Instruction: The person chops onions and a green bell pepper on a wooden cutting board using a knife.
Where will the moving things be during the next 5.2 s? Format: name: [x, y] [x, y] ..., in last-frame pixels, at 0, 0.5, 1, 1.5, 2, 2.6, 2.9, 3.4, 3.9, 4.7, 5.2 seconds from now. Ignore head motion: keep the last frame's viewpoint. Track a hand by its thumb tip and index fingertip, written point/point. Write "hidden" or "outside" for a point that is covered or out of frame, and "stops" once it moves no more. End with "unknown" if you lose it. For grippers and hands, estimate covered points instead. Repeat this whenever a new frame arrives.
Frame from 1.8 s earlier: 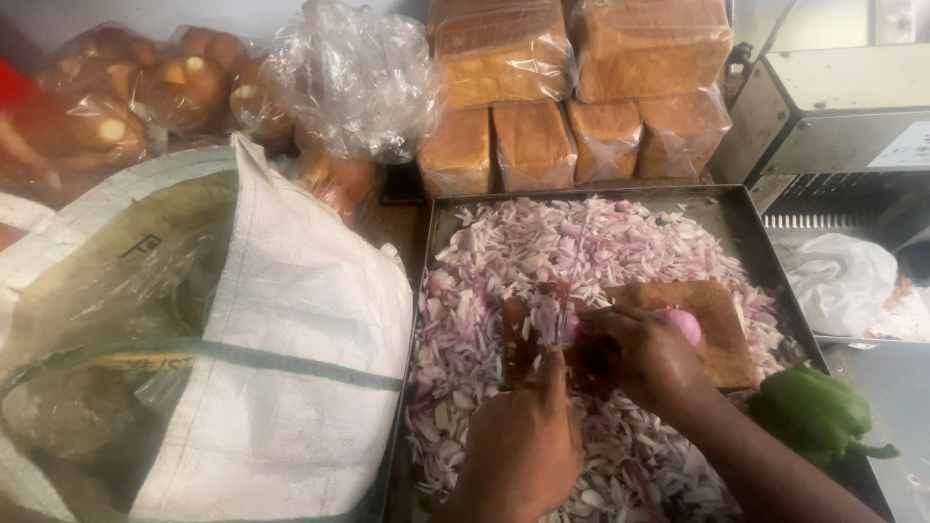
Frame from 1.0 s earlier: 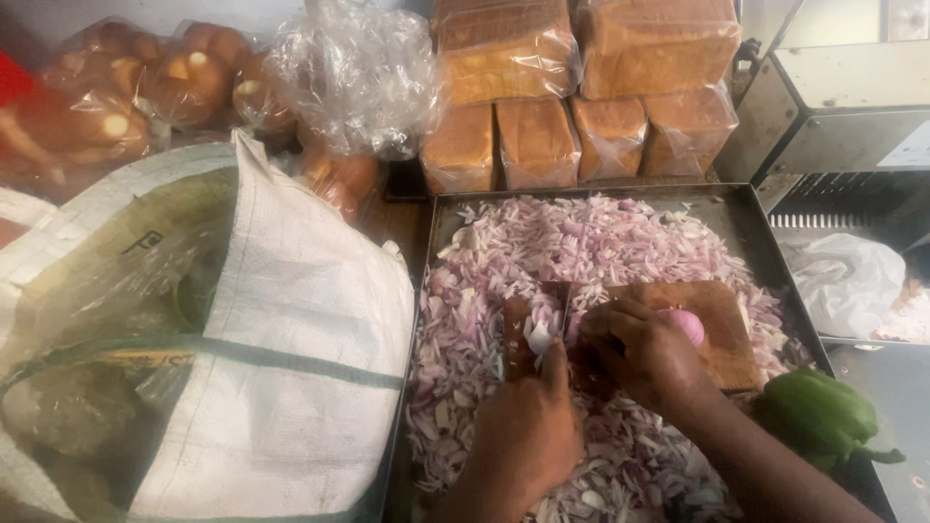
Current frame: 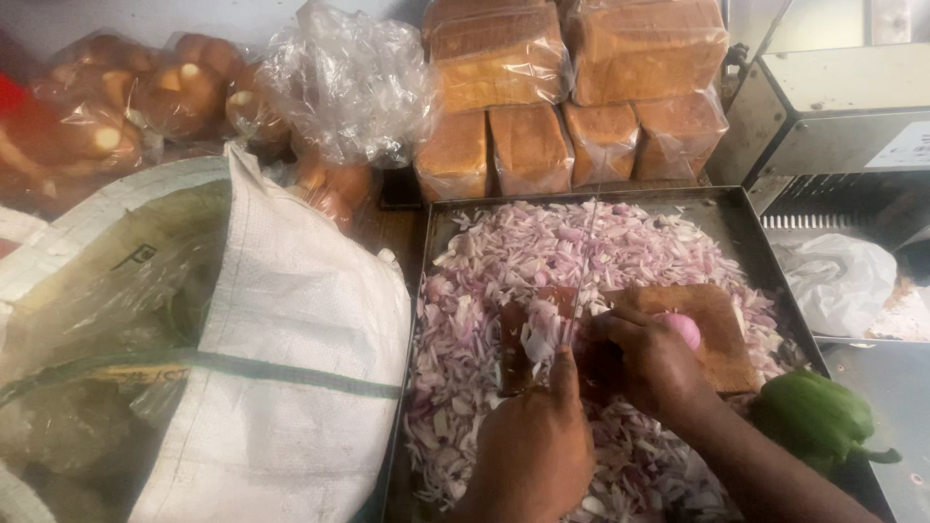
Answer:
kitchen knife: [577, 298] [576, 303] [579, 296] [581, 295] [583, 295] [574, 297] [584, 292] [587, 298] [581, 296] [580, 298] [504, 316]
peeled red onion half: [580, 333] [579, 334] [573, 332] [571, 331] [560, 327] [549, 321] [551, 322] [552, 324] [546, 323] [547, 324] [543, 332]
left hand: [572, 416]/[552, 348] [561, 422]/[549, 354] [575, 402]/[559, 338] [574, 408]/[558, 339] [572, 408]/[559, 343] [572, 404]/[559, 335] [576, 410]/[559, 336] [576, 413]/[563, 345] [576, 408]/[555, 349] [572, 416]/[557, 344] [510, 429]/[485, 372]
right hand: [589, 355]/[588, 329] [590, 357]/[587, 324] [589, 358]/[587, 329] [589, 355]/[585, 330] [591, 363]/[589, 337] [590, 362]/[585, 340] [590, 364]/[583, 341] [590, 368]/[584, 347] [586, 364]/[584, 349] [588, 371]/[581, 346] [554, 357]/[537, 315]

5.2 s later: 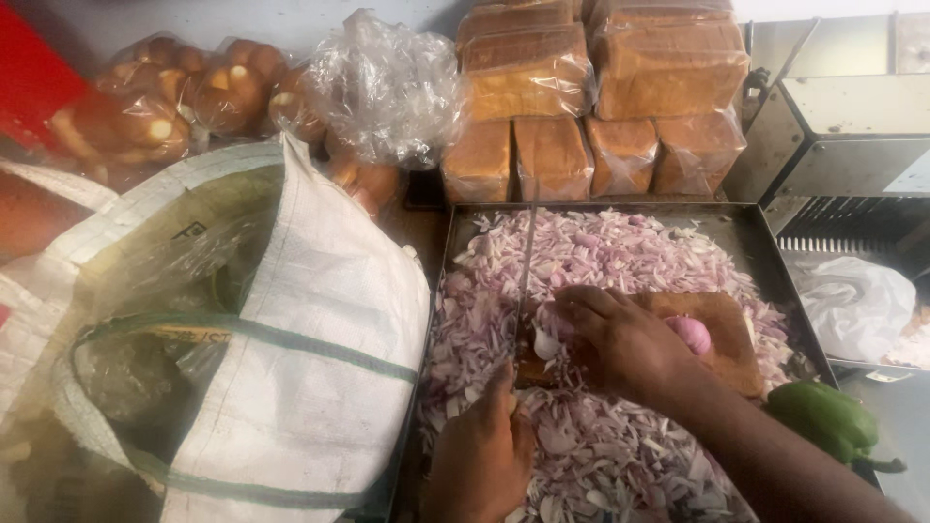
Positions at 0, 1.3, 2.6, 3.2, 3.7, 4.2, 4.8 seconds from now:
kitchen knife: [520, 308] [591, 301] [585, 318] [599, 311] [606, 311] [617, 344] [624, 344]
peeled red onion half: [557, 325] [594, 325] [599, 343] [606, 344] hidden hidden hidden
left hand: [521, 414]/[500, 360] [582, 417]/[569, 347] [580, 421]/[566, 359] [587, 420]/[574, 357] [585, 424]/[582, 358] [593, 457]/[586, 396] [612, 440]/[596, 385]
right hand: [566, 350]/[552, 308] [614, 360]/[605, 342] [600, 355]/[598, 349] [609, 346]/[610, 342] [666, 353]/[656, 318] [688, 336]/[688, 303] [685, 343]/[680, 301]

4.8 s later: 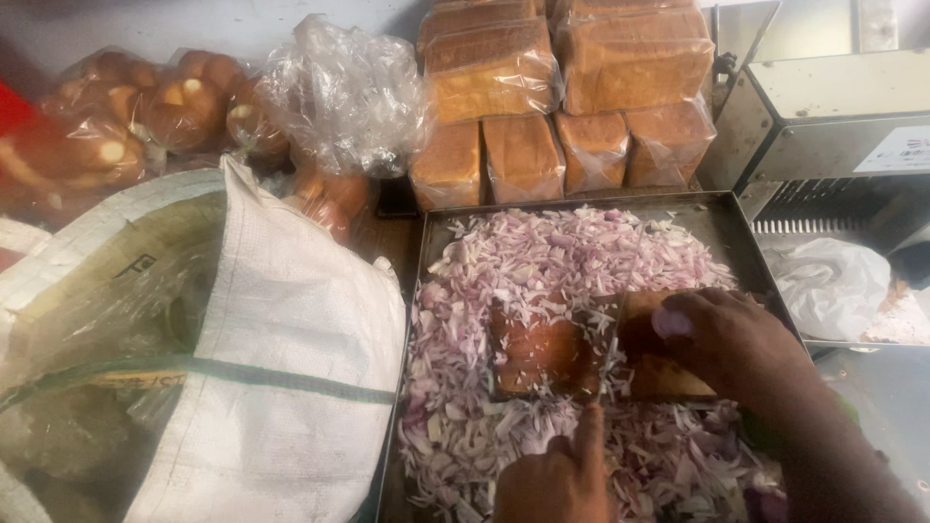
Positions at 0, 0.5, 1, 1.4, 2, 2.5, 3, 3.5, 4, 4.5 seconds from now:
kitchen knife: [603, 352] [514, 304] [518, 305] [629, 327] [536, 331] [479, 320] [528, 338] [529, 347] [534, 346] [539, 343]
peeled red onion half: [673, 321] [673, 325] [681, 331] [678, 329] [680, 332] [675, 325] [576, 342] [561, 346] stops
left hand: [595, 453]/[578, 396] [517, 398]/[496, 347] [513, 406]/[500, 358] [624, 470]/[599, 402] [550, 451]/[525, 399] [495, 441]/[468, 392] [533, 476]/[507, 413] [538, 466]/[515, 412] [545, 469]/[523, 400] [547, 465]/[529, 398]
right hand: [665, 347]/[657, 304] [661, 353]/[657, 308] [657, 369]/[655, 318] [663, 348]/[651, 318] [671, 354]/[641, 317] [673, 352]/[667, 305] [576, 365]/[573, 326] [565, 352]/[568, 337] [562, 358]/[553, 335] [571, 358]/[573, 344]

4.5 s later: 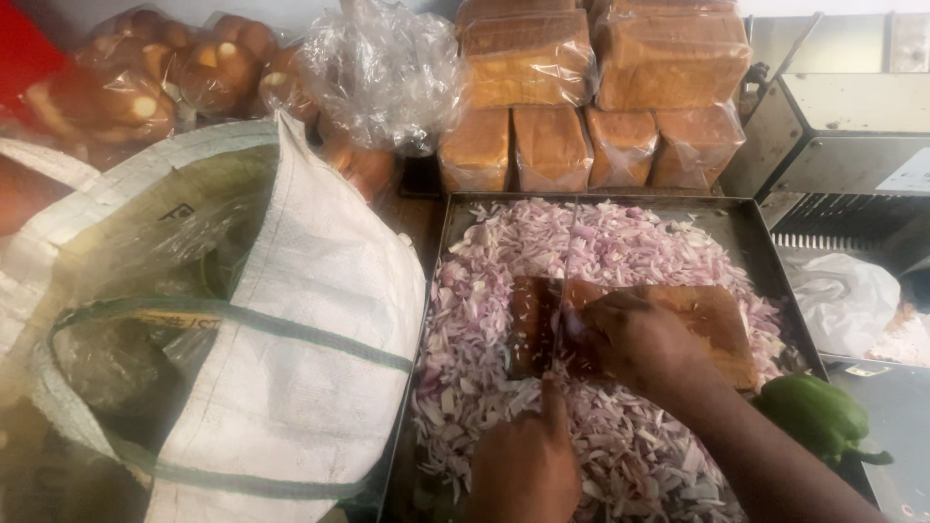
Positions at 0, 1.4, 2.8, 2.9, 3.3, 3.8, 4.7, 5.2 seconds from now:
kitchen knife: [559, 317] [568, 314] [580, 303] [580, 313] [588, 303] [595, 303] [602, 305] [591, 300]
peeled red onion half: [577, 324] [580, 326] [589, 321] [590, 323] stops
left hand: [561, 431]/[546, 369] [572, 444]/[553, 361] [576, 424]/[560, 345] [578, 432]/[557, 359] [587, 427]/[565, 348] [584, 428]/[567, 351] [594, 422]/[579, 348] [584, 411]/[568, 342]
right hand: [587, 335]/[588, 323] [594, 338]/[590, 315] [594, 342]/[596, 325] [598, 338]/[597, 320] [597, 340]/[599, 326] [600, 339]/[600, 328] [599, 348]/[603, 325] [606, 339]/[604, 329]

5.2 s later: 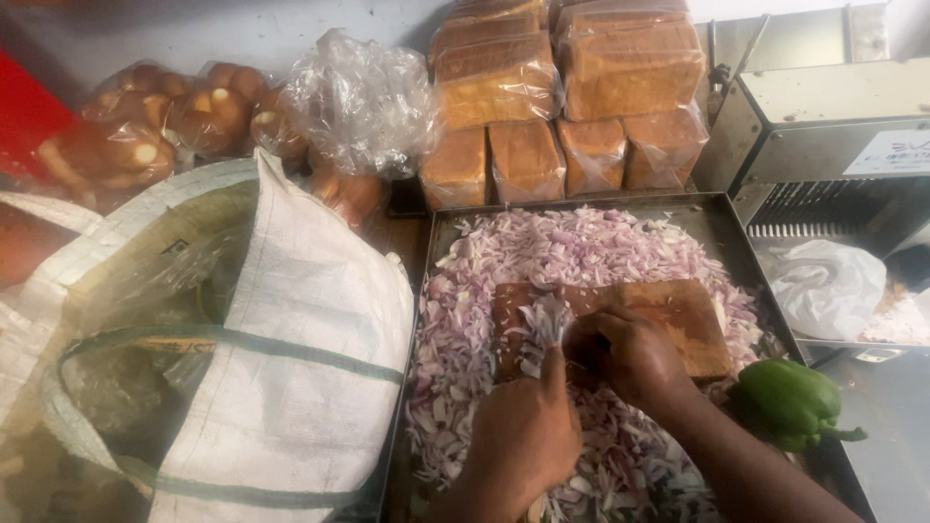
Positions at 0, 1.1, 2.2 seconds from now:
left hand: [559, 412]/[543, 347] [575, 394]/[557, 335] [579, 394]/[561, 322]

